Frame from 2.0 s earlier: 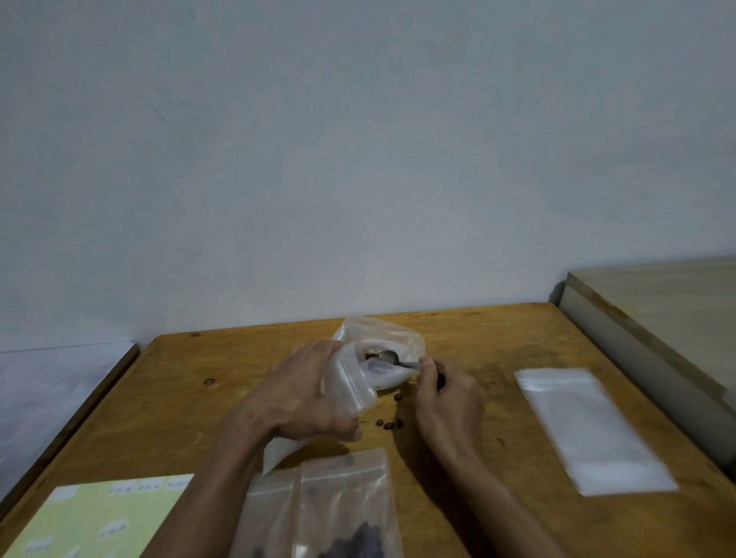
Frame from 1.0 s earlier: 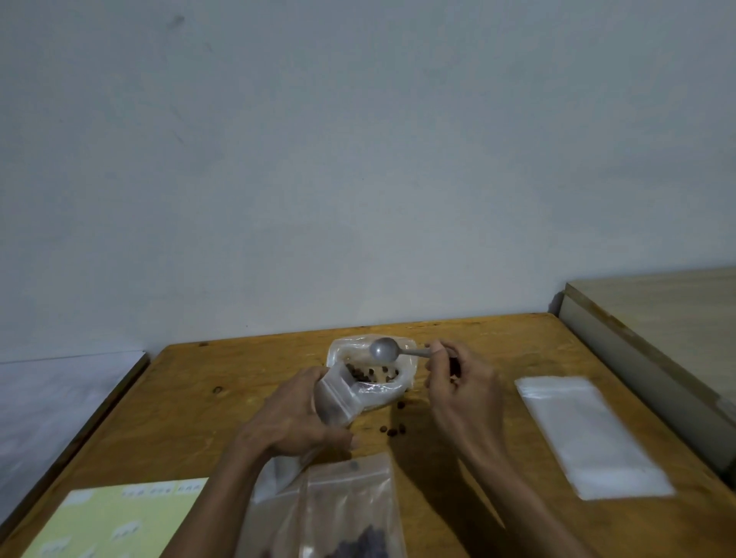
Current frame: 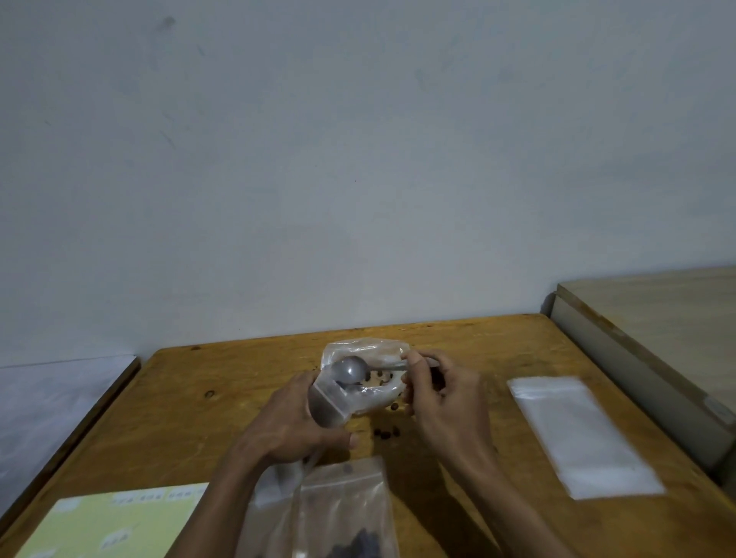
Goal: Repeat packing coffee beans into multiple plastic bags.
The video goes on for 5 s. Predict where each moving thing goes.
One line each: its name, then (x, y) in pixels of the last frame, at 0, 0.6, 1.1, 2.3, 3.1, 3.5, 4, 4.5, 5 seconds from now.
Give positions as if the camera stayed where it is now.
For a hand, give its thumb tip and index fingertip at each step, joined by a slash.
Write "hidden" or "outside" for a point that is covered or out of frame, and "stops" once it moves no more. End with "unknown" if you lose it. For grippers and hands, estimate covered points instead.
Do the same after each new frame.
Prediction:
metal spoon: (385, 368) (403, 375) (392, 361) hidden hidden (395, 383) stops
clear zip pouch: (324, 412) (322, 409) (324, 412) (274, 398) (248, 528) outside outside stops
clear zip pouch: (582, 436) (582, 436) (582, 436) (582, 436) (582, 436) (582, 436) (582, 436) (568, 435) (566, 420)
left hand: (359, 439)/(329, 372) (357, 444)/(328, 368) (360, 438)/(329, 367) (249, 328)/(262, 327) (251, 404)/(263, 412) (233, 482)/(211, 494) (289, 419)/(266, 390) (556, 426)/(531, 388) (564, 427)/(520, 371)
right hand: (414, 354)/(402, 358) (431, 370)/(419, 370) (421, 352)/(408, 354) (328, 331)/(335, 338) (315, 392)/(314, 401) (272, 481)/(286, 480) (310, 433)/(324, 402) (576, 417)/(604, 404) (609, 399)/(606, 393)

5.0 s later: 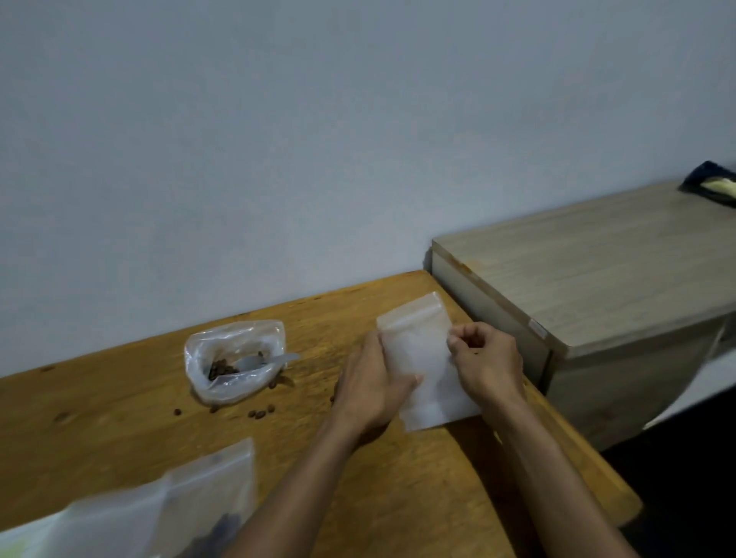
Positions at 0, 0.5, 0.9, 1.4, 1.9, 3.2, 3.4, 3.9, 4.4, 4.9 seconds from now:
metal spoon: (269, 360) hidden hidden hidden hidden (266, 362) (272, 358) (258, 349) (268, 345) (264, 344)
plastic-lined coffee bean container: (236, 361) (236, 361) (236, 361) (236, 361) (236, 361) (236, 361) (236, 361) (204, 356) (215, 357) (214, 354)
clear zip pouch: (425, 362) (277, 402) (111, 427) (134, 415) (156, 401) (160, 408) (185, 396) (175, 408) (183, 409) (184, 408)
left hand: (420, 370)/(385, 327) (284, 338)/(286, 343) (125, 348)/(122, 388) (129, 366)/(129, 399) (124, 396)/(105, 438) (189, 447)/(171, 359) (212, 427)/(191, 355) (203, 435)/(184, 384) (210, 438)/(190, 378) (212, 437)/(187, 370)
right hand: (453, 337)/(451, 332) (307, 329)/(316, 296) (113, 395)/(120, 384) (140, 385)/(133, 392) (194, 357)/(192, 369) (261, 372)/(294, 342) (263, 349)/(281, 346) (252, 341)/(255, 324) (265, 335)/(272, 317) (267, 345)/(269, 327)

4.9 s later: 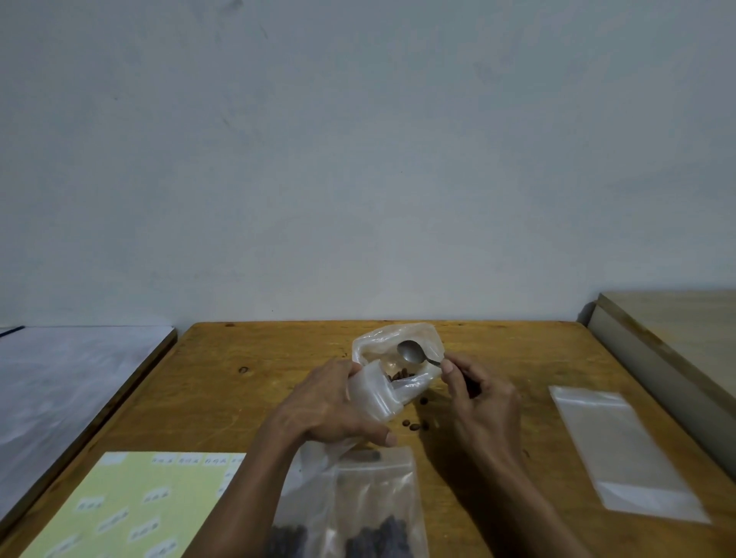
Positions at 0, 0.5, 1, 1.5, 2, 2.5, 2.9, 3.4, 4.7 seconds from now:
metal spoon: (434, 361) (434, 372) (438, 379) (435, 383) (418, 364) (427, 391) (446, 372) (443, 356) (431, 351)
plastic-lined coffee bean container: (400, 359) (406, 362) (406, 366) (406, 366) (406, 366) (415, 368) (406, 375) stops
left hand: (392, 438)/(363, 365) (394, 441)/(365, 365) (391, 439)/(362, 363) (392, 438)/(370, 367) (394, 428)/(368, 361) (399, 431)/(375, 354) (392, 435)/(370, 370) (395, 430)/(363, 361) (398, 418)/(361, 352)
right hand: (447, 364)/(446, 347) (442, 373)/(442, 356) (461, 372)/(449, 370) (464, 374)/(454, 378) (448, 344)/(438, 353) (453, 382)/(438, 390) (478, 364)/(470, 366) (467, 350)/(455, 346) (462, 343)/(449, 342)

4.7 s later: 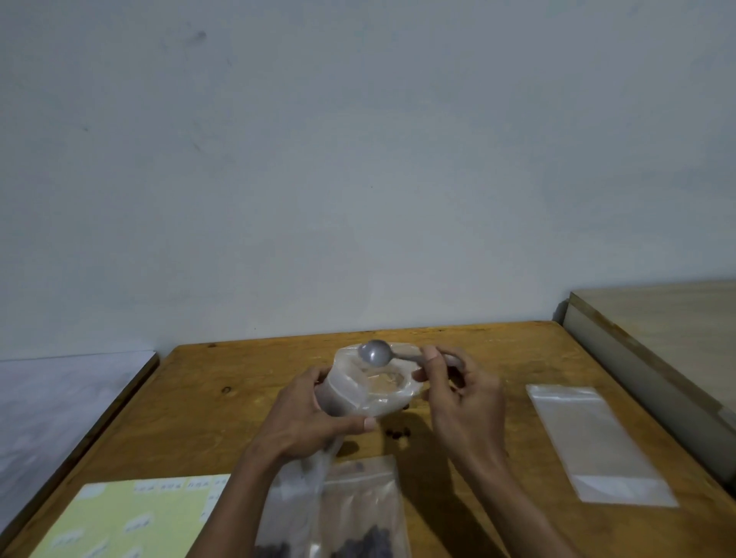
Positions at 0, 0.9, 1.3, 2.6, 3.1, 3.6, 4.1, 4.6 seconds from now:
metal spoon: (408, 358) hidden hidden (395, 390) (395, 390) (395, 390) hidden hidden
clear zip pouch: (330, 405) (327, 387) (335, 418) (357, 535) stops
clear zip pouch: (598, 444) (598, 444) (598, 444) (598, 444) (587, 444) (590, 438) (463, 429) (346, 405)
left hand: (375, 426)/(339, 364) (284, 347)/(290, 346) (319, 375)/(326, 365) (378, 410)/(356, 378) (575, 433)/(549, 402) (573, 446)/(545, 399) (471, 374)/(473, 384) (355, 336)/(345, 368)
right hand: (431, 349)/(419, 348) (362, 327)/(359, 332) (337, 366)/(341, 365) (408, 415)/(423, 388) (585, 420)/(617, 427) (598, 414)/(620, 405) (499, 376)/(505, 343) (348, 373)/(343, 361)

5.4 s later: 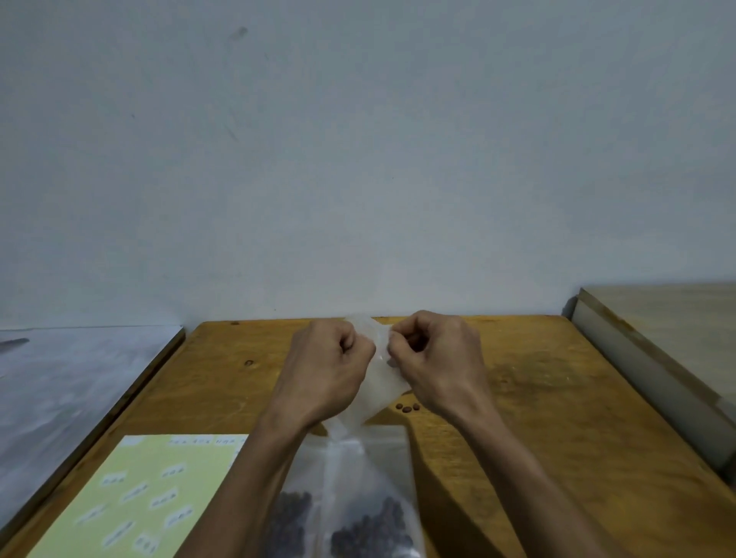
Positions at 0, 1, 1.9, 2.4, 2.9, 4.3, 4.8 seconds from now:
metal spoon: hidden hidden (419, 368) (423, 352) (421, 377) (422, 371) (418, 381)
plastic-lined coffee bean container: (397, 362) (397, 362) (397, 362) (392, 347) (406, 349) (401, 348) (409, 350)
clear zip pouch: (370, 380) (355, 354) (353, 359) (351, 354) (365, 343) (356, 349) (366, 346)
left hand: (364, 333)/(346, 364) (387, 419)/(377, 311) (387, 392)/(366, 342) (383, 385)/(361, 345) (394, 373)/(382, 337) (388, 385)/(369, 341) (384, 392)/(384, 338)
right hand: (396, 331)/(392, 337) (372, 366)/(374, 333) (420, 361)/(435, 360) (434, 336)/(425, 333) (440, 364)/(431, 363) (436, 362)/(424, 363) (433, 372)/(427, 368)

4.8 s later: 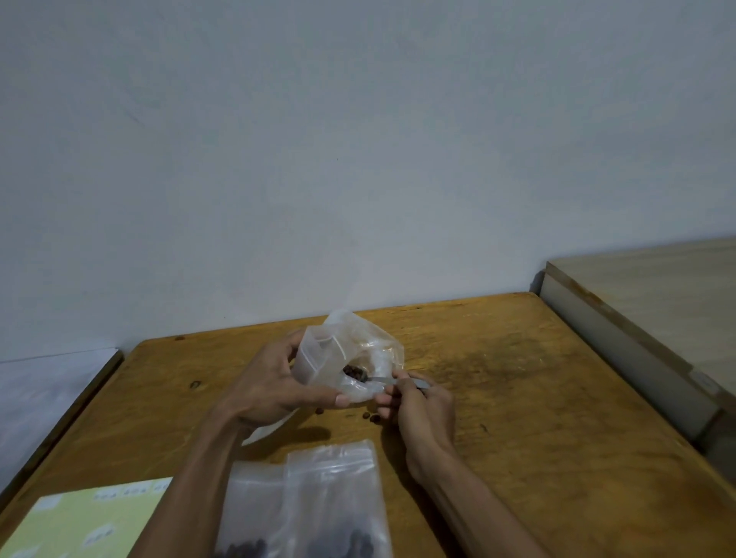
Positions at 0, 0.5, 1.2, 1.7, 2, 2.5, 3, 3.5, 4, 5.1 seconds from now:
metal spoon: (386, 381) (396, 369) (381, 334) (378, 370) (386, 356) (387, 379) (383, 379) (381, 380) (385, 380) (418, 345)
plastic-lined coffee bean container: (368, 357) (357, 363) (357, 363) (357, 353) (357, 354) (370, 354) (367, 354) (365, 352) (360, 358) (348, 317)
clear zip pouch: (313, 364) (301, 382) (307, 381) (299, 373) (299, 374) (317, 357) (309, 354) (307, 351) (297, 370) (305, 324)
left hand: (342, 410)/(339, 347) (338, 417)/(329, 365) (354, 418)/(321, 353) (343, 410)/(321, 348) (343, 411)/(325, 348) (354, 398)/(340, 335) (346, 395)/(328, 331) (345, 390)/(325, 331) (332, 410)/(322, 346) (346, 346)/(323, 315)
right hand: (399, 374)/(392, 371) (418, 364)/(408, 361) (399, 322)/(384, 328) (391, 354)/(379, 359) (399, 355)/(388, 348) (408, 371)/(392, 373) (402, 370)/(388, 372) (399, 372)/(384, 374) (404, 376)/(397, 368) (444, 341)/(434, 334)

